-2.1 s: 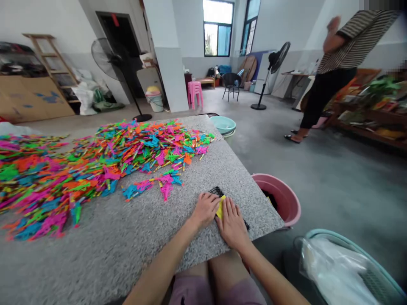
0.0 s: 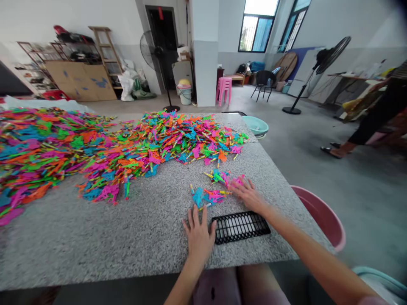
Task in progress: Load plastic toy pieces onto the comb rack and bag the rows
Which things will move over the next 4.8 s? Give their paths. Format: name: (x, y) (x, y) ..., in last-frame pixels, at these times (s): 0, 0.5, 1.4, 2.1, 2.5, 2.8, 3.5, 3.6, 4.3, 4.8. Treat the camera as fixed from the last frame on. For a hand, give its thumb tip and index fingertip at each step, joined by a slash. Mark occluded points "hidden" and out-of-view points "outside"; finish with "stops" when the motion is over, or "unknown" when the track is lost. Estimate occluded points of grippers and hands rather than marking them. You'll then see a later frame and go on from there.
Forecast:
black plastic comb rack: (240, 226) (244, 222) (252, 227) (252, 227) (252, 227) (256, 225) (260, 226) (261, 226) (273, 223) (280, 220)
pink plastic toy piece: (238, 182) (242, 181) (250, 220) (234, 220) (231, 222) (230, 224) (230, 225) (230, 224) (230, 225) (237, 220)
blue plastic toy piece: hidden hidden hidden hidden hidden (221, 191) (246, 180) (251, 183) (243, 213) (245, 214)
left hand: (213, 221)/(208, 206) (234, 238)/(234, 221) (272, 266)/(257, 233) (263, 257)/(261, 237) (242, 257)/(240, 243) (231, 237)/(231, 231) (232, 237)/(232, 232) (232, 237)/(233, 233) (232, 238)/(232, 231) (228, 234)/(228, 222)
right hand: (245, 196)/(230, 186) (258, 215)/(246, 208) (239, 231)/(242, 232) (229, 233)/(232, 228) (245, 212)/(244, 207) (233, 199)/(236, 197) (241, 184)/(246, 185) (243, 187)/(247, 190) (230, 215)/(228, 212) (239, 200)/(233, 193)

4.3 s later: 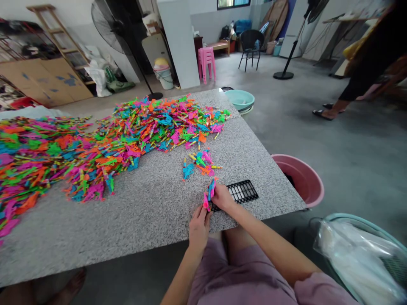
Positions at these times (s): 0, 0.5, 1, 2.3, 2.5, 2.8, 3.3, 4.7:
blue plastic toy piece: (211, 190) (206, 191) (206, 191) (207, 186) (205, 188) (203, 189) (202, 187) hidden
orange plastic toy piece: (208, 170) (208, 170) (208, 173) (214, 199) (213, 201) (209, 202) (207, 202) hidden
green plastic toy piece: (200, 159) (200, 159) (200, 159) (200, 159) (200, 159) (200, 159) hidden (208, 189)
left hand: (209, 212)/(211, 207) (200, 210)/(200, 200) (211, 187)/(211, 182) (211, 190)/(208, 180) (213, 191)/(206, 180) (209, 195)/(204, 182) (209, 197)/(204, 182) (209, 193)/(209, 183)
right hand: (209, 193)/(207, 191) (216, 179)/(211, 173) (220, 172)/(217, 172) (216, 205)/(215, 204) (216, 209)/(213, 206) (209, 171)/(206, 163) (191, 161)/(191, 164) (213, 190)/(208, 191)

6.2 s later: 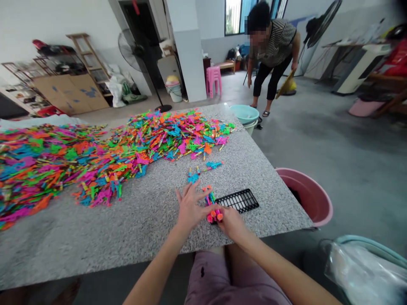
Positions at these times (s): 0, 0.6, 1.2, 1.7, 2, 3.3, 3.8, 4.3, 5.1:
blue plastic toy piece: (213, 165) (211, 168) (231, 184) (223, 194) (218, 196) (214, 197) (214, 197) (214, 197) hidden
blue plastic toy piece: (193, 178) (193, 178) (193, 178) (193, 178) (193, 178) (201, 169) (214, 167) (229, 161) (241, 195)
left hand: (215, 204)/(211, 189) (215, 206)/(212, 189) (213, 205)/(210, 188) (215, 206)/(210, 189) (215, 206)/(211, 188) (218, 210)/(217, 202) (202, 174)/(199, 170) (127, 156)/(121, 151) (219, 197)/(221, 196)
right hand: (222, 220)/(216, 213) (215, 172)/(215, 169) (217, 194)/(217, 184) (217, 199)/(216, 197) (217, 201)/(212, 199) (203, 171)/(197, 169) (209, 168)/(209, 166) (223, 172)/(225, 171) (232, 210)/(233, 208)

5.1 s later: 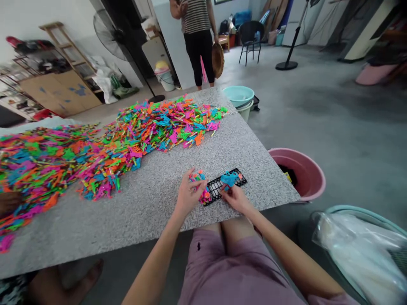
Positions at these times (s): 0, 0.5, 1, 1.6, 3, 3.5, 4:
blue plastic toy piece: (229, 180) (215, 191) (196, 188) (187, 190) (192, 185) (197, 189) (197, 189)
left hand: (204, 183)/(208, 182) (207, 187)/(205, 178) (200, 193)/(196, 180) (201, 199)/(196, 188) (190, 182)/(189, 178) (80, 169)/(76, 167) (195, 178)/(194, 172)
right hand: (221, 194)/(222, 192) (214, 200)/(213, 197) (212, 204)/(205, 201) (185, 180)/(180, 178) (195, 183)/(196, 183) (197, 184)/(197, 182) (207, 184)/(203, 183)

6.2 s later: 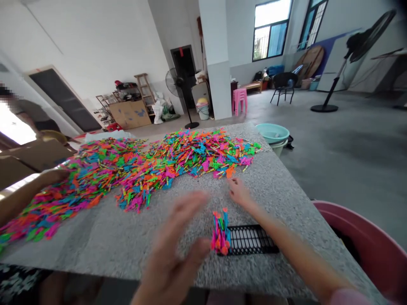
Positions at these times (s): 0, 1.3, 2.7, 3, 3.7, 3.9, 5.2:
orange plastic toy piece: (230, 172) (253, 206) (223, 211) (222, 211) (221, 210) stops
blue plastic toy piece: hidden (232, 177) (232, 177) (232, 177) (234, 181) (243, 185) (222, 211)
pink plastic toy piece: (246, 161) (246, 161) (246, 161) (246, 161) (246, 161) (246, 161) (254, 170)
left hand: (206, 249)/(211, 215) (231, 238)/(233, 230) (225, 237)/(230, 232) (226, 239)/(231, 233) (226, 238)/(229, 231) (226, 237)/(230, 231) (223, 228)/(228, 220)
right hand: (230, 190)/(226, 180) (248, 223)/(248, 221) (224, 220)/(222, 217) unknown

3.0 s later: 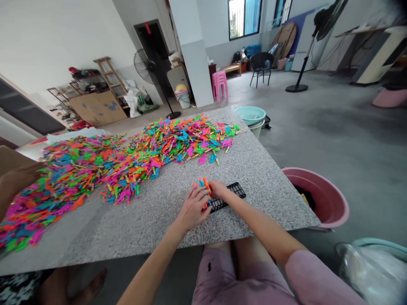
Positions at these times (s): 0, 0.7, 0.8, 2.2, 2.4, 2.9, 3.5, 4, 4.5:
blue plastic toy piece: (212, 158) (215, 162) (222, 163) (202, 182) (206, 187) (214, 187) (210, 187) hidden hidden
pink plastic toy piece: (226, 143) (226, 143) (226, 143) (233, 150) (231, 167) (218, 186) (212, 184) (209, 187) hidden
left hand: (210, 206)/(213, 202) (210, 207)/(212, 201) (210, 206)/(213, 201) (207, 199)/(211, 192) (209, 201)/(212, 194) stops

